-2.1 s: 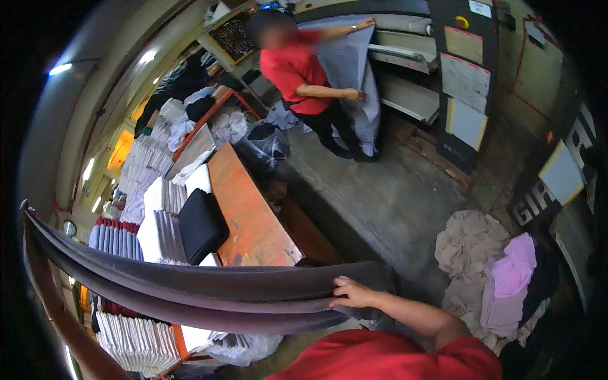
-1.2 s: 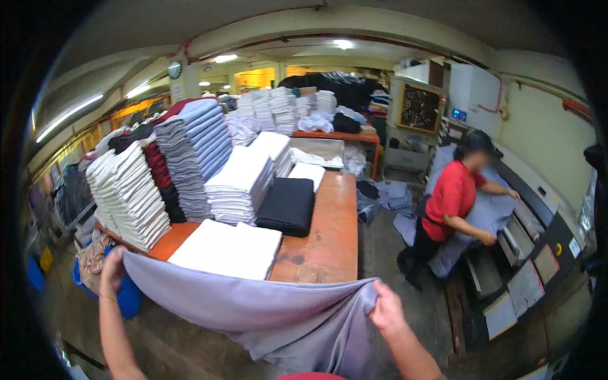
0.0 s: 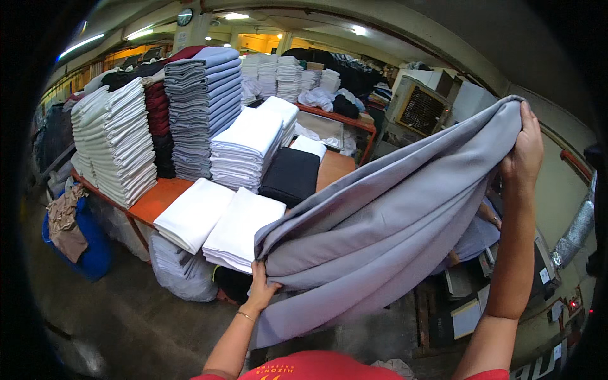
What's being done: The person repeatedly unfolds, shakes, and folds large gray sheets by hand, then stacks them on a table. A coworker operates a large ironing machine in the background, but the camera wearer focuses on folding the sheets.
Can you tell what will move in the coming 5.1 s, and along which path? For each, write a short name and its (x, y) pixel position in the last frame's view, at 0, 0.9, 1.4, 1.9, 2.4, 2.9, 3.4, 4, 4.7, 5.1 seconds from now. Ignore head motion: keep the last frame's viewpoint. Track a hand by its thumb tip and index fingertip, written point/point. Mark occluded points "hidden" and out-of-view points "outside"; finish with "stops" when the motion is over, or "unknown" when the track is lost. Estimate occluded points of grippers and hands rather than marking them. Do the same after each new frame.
gray sheet: (380, 233) (403, 311) (415, 317) (433, 324) (428, 318) (372, 306) (369, 295) (401, 335) (359, 321) (335, 292)
left hand: (281, 283)/(258, 260) (273, 302)/(279, 296) (279, 308)/(285, 301) (279, 361)/(281, 359) (294, 338)/(295, 335) (256, 228)/(265, 223) (234, 178)/(232, 170) (326, 291)/(319, 292) (364, 281)/(373, 279) (301, 215)/(302, 208)
right hand: (521, 105)/(516, 98) (513, 241)/(513, 239) (517, 262)/(517, 258) (515, 258)/(515, 255) (520, 252)/(520, 249) (483, 309)/(481, 306) (482, 299)/(481, 294) (439, 271)/(435, 264) (374, 294)/(381, 285) (366, 354)/(362, 339)

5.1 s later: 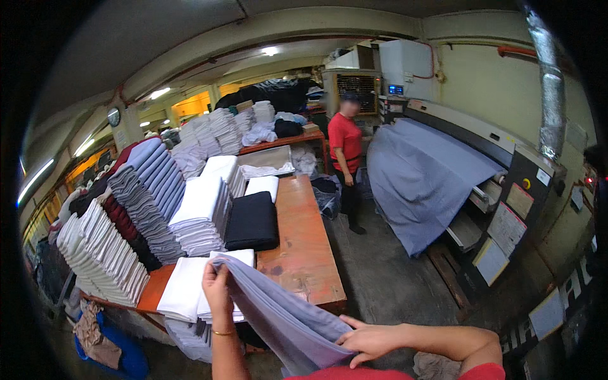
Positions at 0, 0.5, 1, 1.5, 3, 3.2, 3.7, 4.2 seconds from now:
gray sheet: (285, 318) (259, 218) (250, 217) (262, 217) (287, 235) (294, 252) (288, 240) (288, 257)
left hand: (228, 265)/(226, 260) (110, 161)/(115, 150) (70, 117)/(78, 115) (90, 91)/(108, 81) (249, 185)/(246, 187) (254, 196)/(249, 198) (267, 260)/(264, 253) (266, 305)/(255, 299)
right hand: (350, 363)/(345, 349) (366, 135)/(382, 132) (323, 42)/(327, 26) (362, 58)/(359, 36) (303, 170)/(304, 166) (301, 205)/(303, 194) (335, 289)/(338, 277) (343, 289)/(345, 292)

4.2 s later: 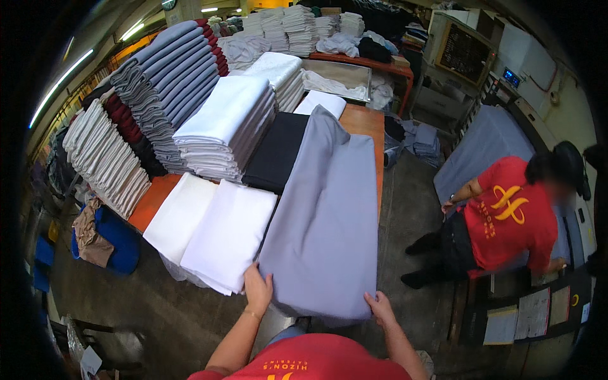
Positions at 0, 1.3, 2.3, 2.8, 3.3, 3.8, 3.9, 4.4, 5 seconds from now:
gray sheet: (323, 223) (358, 365) (349, 52) (330, 256) (335, 251) (335, 247) (335, 249) (339, 250) (366, 294)
left hand: (269, 275)/(259, 264) (152, 302)/(139, 241) (156, 25)/(188, 27) (250, 311)/(246, 314) (281, 300)/(279, 287) (290, 284)/(283, 266) (285, 280)/(279, 263) (285, 238)/(280, 226) (261, 226)/(276, 223)
right hand: (366, 293)/(367, 294) (546, 298)/(544, 265) (544, 82)/(521, 69) (356, 337)/(357, 331) (353, 335)/(358, 330) (366, 293)/(367, 295) (364, 303)/(366, 305) (379, 270)/(365, 273) (483, 293)/(470, 276)

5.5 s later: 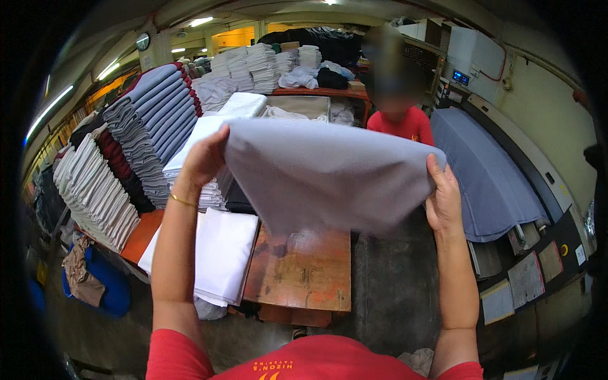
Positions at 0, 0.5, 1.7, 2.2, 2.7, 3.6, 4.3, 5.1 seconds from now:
gray sheet: (328, 176) (304, 272) (287, 223) (203, 189) (187, 254) (184, 270) (206, 255) (200, 264)
left hand: (227, 129)/(242, 134) (249, 299)/(251, 301) (133, 218)/(140, 195) (110, 151)/(121, 147) (133, 269)/(137, 266) (124, 269)/(134, 261) (163, 251)/(161, 238) (160, 270)/(159, 265)
right hand: (433, 159)/(421, 156) (362, 299)/(361, 300) (448, 213)/(432, 181) (257, 119)/(254, 125) (233, 298)/(239, 291) (233, 333)/(232, 325) (236, 271)/(247, 270) (223, 282)/(234, 285)

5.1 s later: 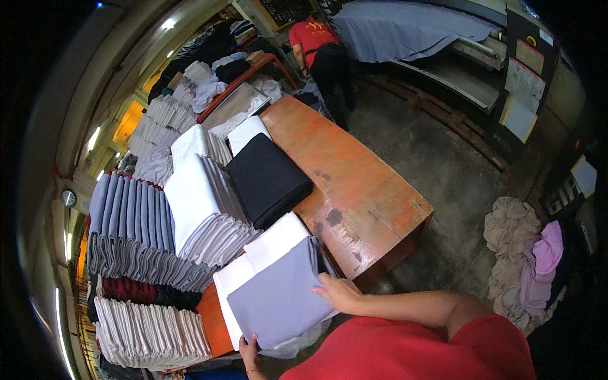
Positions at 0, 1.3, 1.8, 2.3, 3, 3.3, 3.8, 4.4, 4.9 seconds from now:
gray sheet: (280, 296) (206, 329) (232, 323) (236, 322) (214, 324) stops
left hand: (255, 335)/(249, 332) (211, 372)/(213, 365) (237, 355)/(238, 353) (244, 353)/(247, 350) (231, 348)/(223, 351) (346, 294)/(323, 287) (453, 205)/(449, 196) (443, 134)/(441, 132) (408, 145)/(408, 144)
right hand: (318, 288)/(328, 282) (179, 306)/(164, 298) (239, 314)/(229, 306) (245, 314)/(235, 306) (340, 281)/(335, 263) (475, 291)/(482, 279) (496, 287)/(501, 286) (494, 197)/(495, 196) (477, 161)/(479, 166)

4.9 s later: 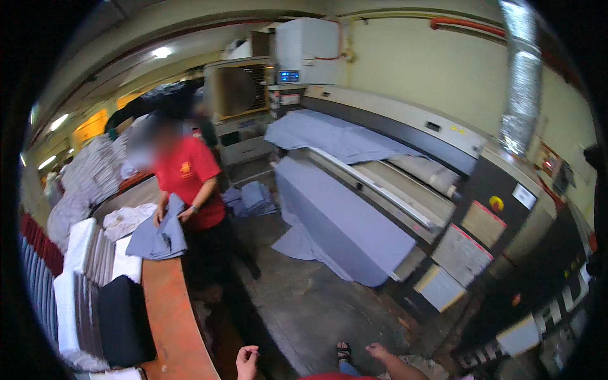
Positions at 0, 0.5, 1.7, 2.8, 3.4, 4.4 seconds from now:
gray sheet: (337, 223) (337, 223) (345, 217) (347, 225) (357, 229) (334, 244)
left hand: (255, 351)/(255, 348) (311, 313)/(312, 310) (359, 264)/(343, 247) (291, 262)/(318, 256) (335, 265)/(339, 268) (266, 300)/(275, 299)
right hand: (363, 348)/(367, 348) (382, 296)/(381, 302) (365, 258)/(360, 254) (343, 262)/(342, 256) (421, 257)/(420, 256) (304, 289)/(296, 283)

